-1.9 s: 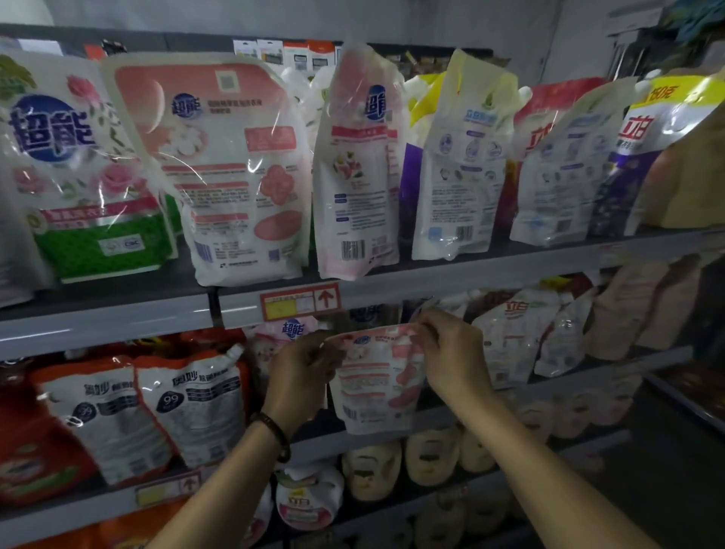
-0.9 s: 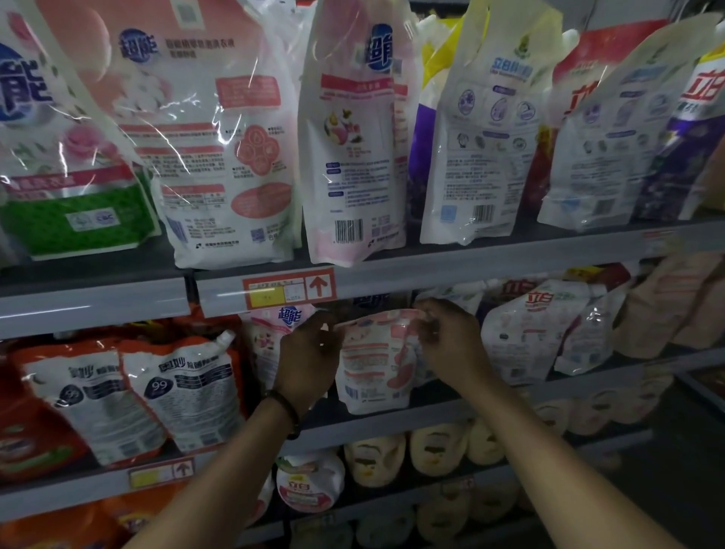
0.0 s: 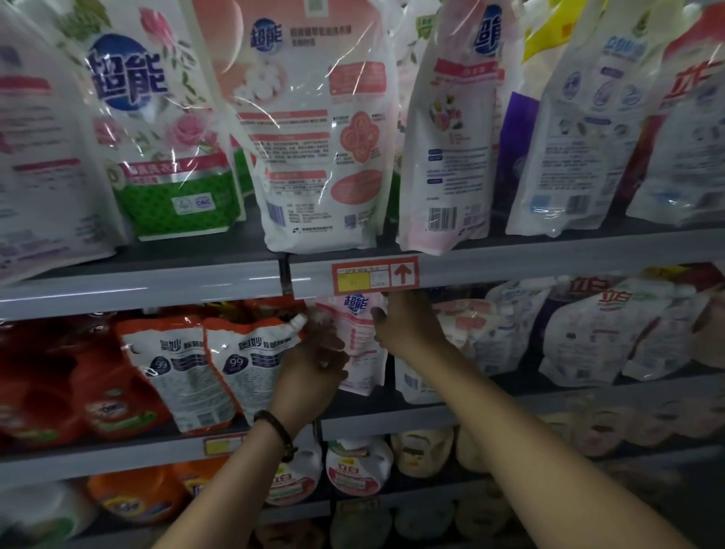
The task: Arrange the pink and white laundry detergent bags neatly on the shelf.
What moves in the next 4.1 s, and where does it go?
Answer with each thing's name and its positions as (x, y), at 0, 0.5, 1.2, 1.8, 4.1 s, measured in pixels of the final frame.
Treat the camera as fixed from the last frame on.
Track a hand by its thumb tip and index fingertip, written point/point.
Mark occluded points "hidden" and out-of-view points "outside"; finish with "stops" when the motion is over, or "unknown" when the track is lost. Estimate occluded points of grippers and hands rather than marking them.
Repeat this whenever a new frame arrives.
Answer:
light pink and white detergent pouch: (355, 337) (341, 342) (344, 357) (370, 371) outside
left hand: (345, 363)/(344, 356) (317, 358)/(316, 357) (310, 348)/(309, 348) (323, 332)/(318, 319) outside
right hand: (373, 307)/(375, 286) (366, 307)/(368, 300) (365, 294)/(369, 309) (393, 307)/(405, 332) outside

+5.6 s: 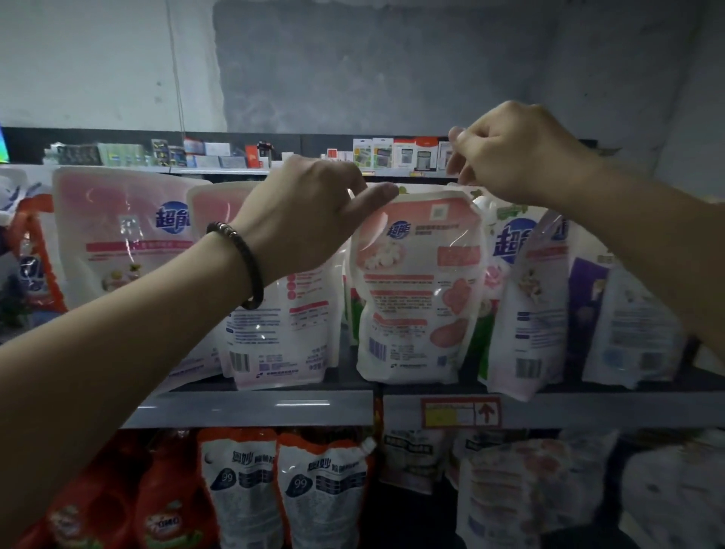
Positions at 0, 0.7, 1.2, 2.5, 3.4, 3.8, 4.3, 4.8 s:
coral pink and white detergent pouch: (415, 289) (419, 288) (417, 278) (400, 401) (405, 538) (399, 539) (404, 492) (416, 495)
left hand: (398, 177)/(363, 198) (395, 207)/(381, 220) (389, 181)/(377, 198) (345, 292)/(339, 302) (376, 470)/(372, 466) (376, 477)/(379, 478) (380, 446)/(382, 456) (395, 448)/(397, 454)
right hand: (450, 129)/(457, 178) (460, 218)/(448, 198) (471, 191)/(464, 177) (464, 293)/(459, 289) (462, 461)/(453, 454) (450, 477)/(440, 473) (448, 447)/(441, 446) (462, 454)/(457, 465)

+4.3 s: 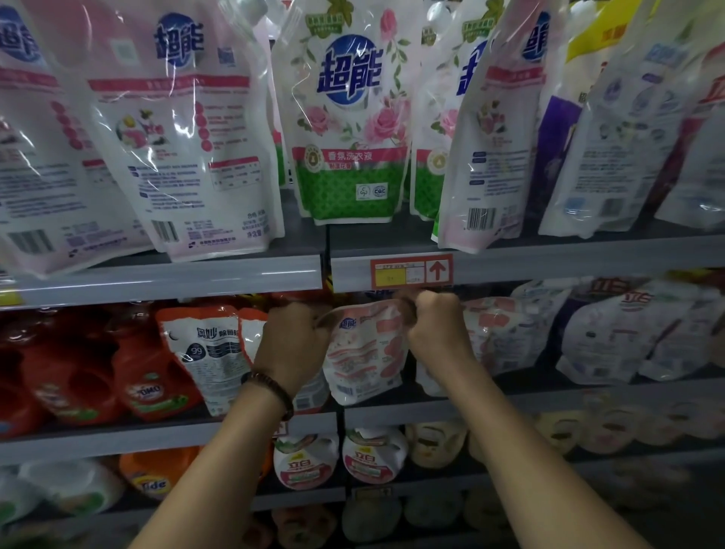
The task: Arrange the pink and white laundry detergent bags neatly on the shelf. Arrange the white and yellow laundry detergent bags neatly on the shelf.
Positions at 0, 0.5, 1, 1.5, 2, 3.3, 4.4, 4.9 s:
left hand: (336, 310)/(339, 320) (351, 312)/(355, 318) (344, 316)/(349, 313) (363, 331)/(350, 309) (421, 350)/(416, 346) (556, 447)/(551, 452) (688, 395)/(686, 396) (662, 366)/(665, 368)
right hand: (403, 308)/(396, 308) (416, 313)/(411, 322) (416, 325)/(415, 324) (427, 352)/(419, 334) (468, 354)/(462, 346) (671, 446)/(669, 439) outside outside

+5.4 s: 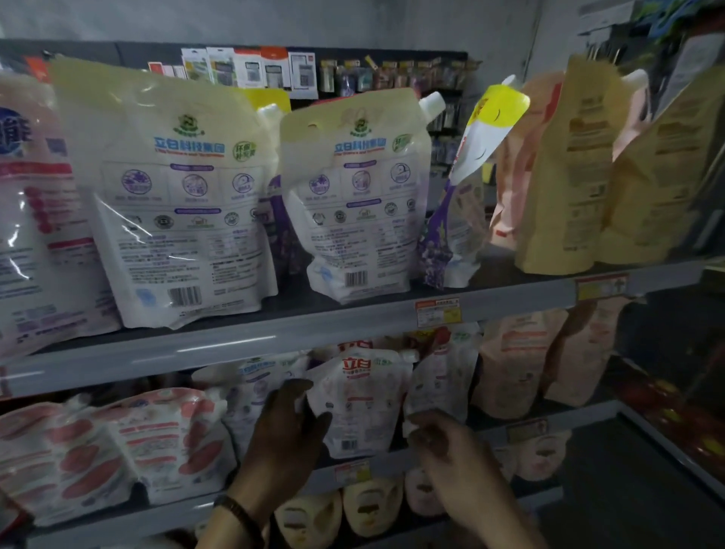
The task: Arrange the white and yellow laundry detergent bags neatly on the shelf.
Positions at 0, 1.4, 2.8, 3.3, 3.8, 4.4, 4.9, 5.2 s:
white and magenta spouted detergent pouch: (357, 402) (362, 410) (438, 426) (499, 353) (523, 236) (517, 203) (507, 185) (501, 184)
left hand: (327, 407)/(312, 380) (328, 372)/(338, 369) (447, 341)/(451, 351) (513, 243)/(508, 253) (575, 100)/(565, 115) (556, 69)/(547, 93) (537, 42)/(536, 62) (537, 41)/(527, 60)
right hand: (414, 435)/(407, 428) (449, 446)/(445, 439) unknown

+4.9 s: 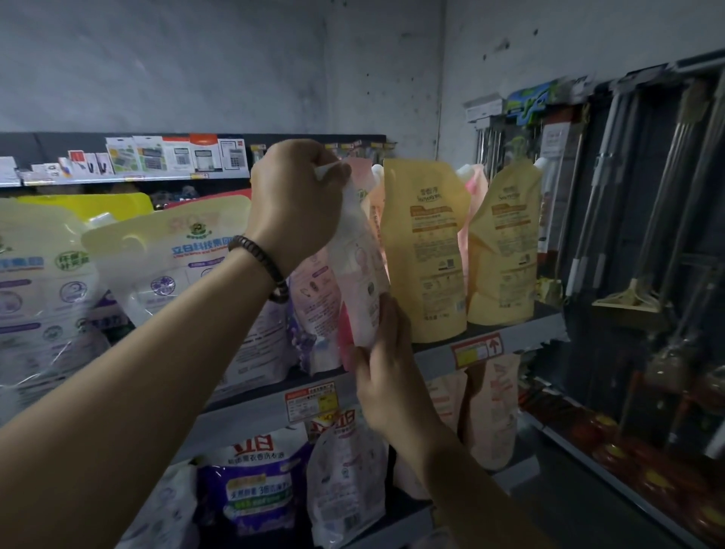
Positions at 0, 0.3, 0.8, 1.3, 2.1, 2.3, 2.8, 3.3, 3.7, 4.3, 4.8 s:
yellow, white and purple detergent pouch: (316, 300) (316, 300) (316, 300) (316, 300) (315, 259) (312, 272) (309, 276) (287, 278) (257, 302) (208, 422) (161, 505)
left hand: (338, 157)/(340, 173) (341, 156)/(339, 170) (350, 152)/(348, 162) (351, 175)/(341, 189) (332, 249)/(302, 234) (328, 277)/(303, 281) (305, 251)/(299, 288) (276, 238)/(264, 282) (234, 244)/(225, 296) unknown
right hand: (346, 340)/(389, 291) (345, 332)/(382, 287) (336, 343)/(375, 290) (353, 333)/(375, 294) (350, 346)/(382, 319) (338, 349)/(358, 333) (300, 378)/(330, 319) (323, 358)/(325, 311) (332, 365)/(324, 330) (297, 360)/(276, 347) (291, 402)/(278, 407)

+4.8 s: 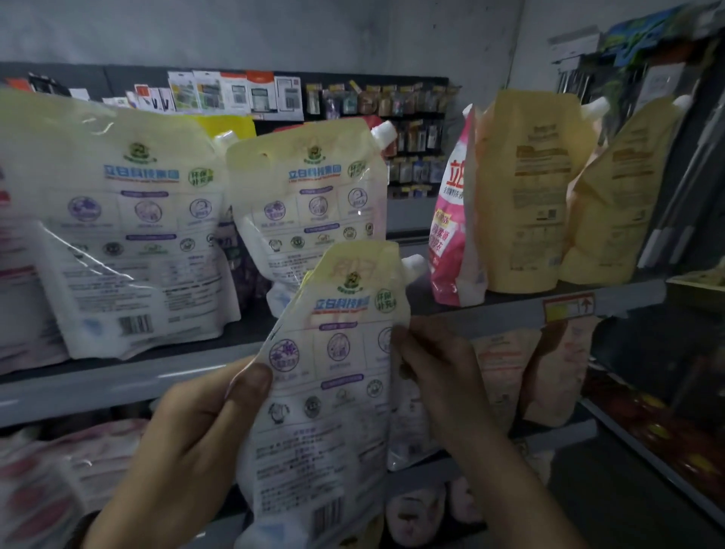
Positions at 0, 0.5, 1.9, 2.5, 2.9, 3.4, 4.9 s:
yellow, white and purple detergent pouch: (328, 396) (318, 432) (310, 433) stops
white and magenta spouted detergent pouch: (410, 424) (410, 424) (410, 424) (410, 424) (410, 424) (416, 400) (417, 414)
left hand: (267, 361)/(308, 355) (262, 415)/(258, 458) (276, 444)/(276, 422) (303, 455)/(277, 433) (306, 481)/(291, 472) (388, 420)/(396, 392) (386, 387)/(382, 413)
right hand: (399, 331)/(387, 335) (386, 377)/(386, 389) (366, 424)/(356, 429) (365, 444)/(363, 434) (395, 434)/(394, 424) (426, 434)/(424, 421) (439, 448)/(441, 445)

